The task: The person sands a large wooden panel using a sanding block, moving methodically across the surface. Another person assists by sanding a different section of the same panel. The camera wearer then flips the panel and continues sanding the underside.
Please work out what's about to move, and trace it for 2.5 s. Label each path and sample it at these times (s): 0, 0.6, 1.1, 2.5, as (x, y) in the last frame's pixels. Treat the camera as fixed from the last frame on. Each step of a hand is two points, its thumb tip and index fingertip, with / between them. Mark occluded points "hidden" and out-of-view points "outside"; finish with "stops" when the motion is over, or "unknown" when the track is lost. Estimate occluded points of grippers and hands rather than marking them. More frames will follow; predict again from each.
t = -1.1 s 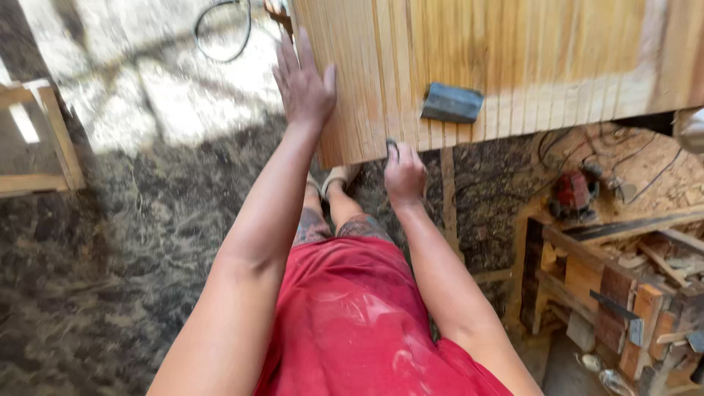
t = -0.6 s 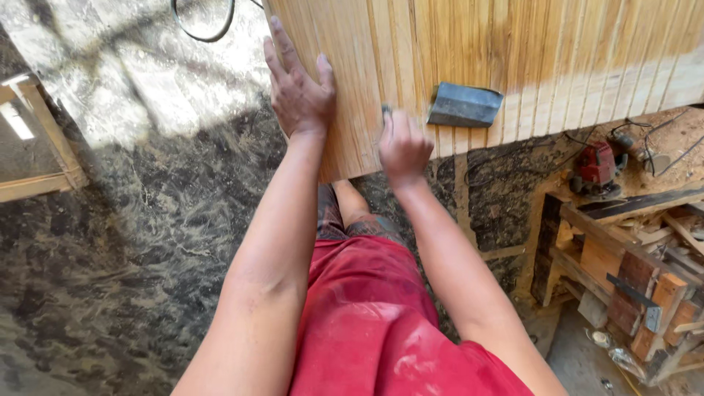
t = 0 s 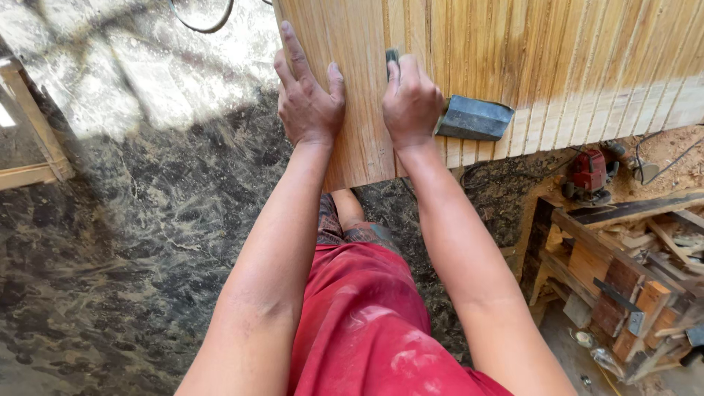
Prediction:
small folded sandpaper piece: (392, 57) (393, 148) (389, 156) (392, 141)
right hand: (396, 70)/(395, 77) (395, 154)/(397, 157) (387, 157)/(390, 156) (387, 144)/(391, 146)

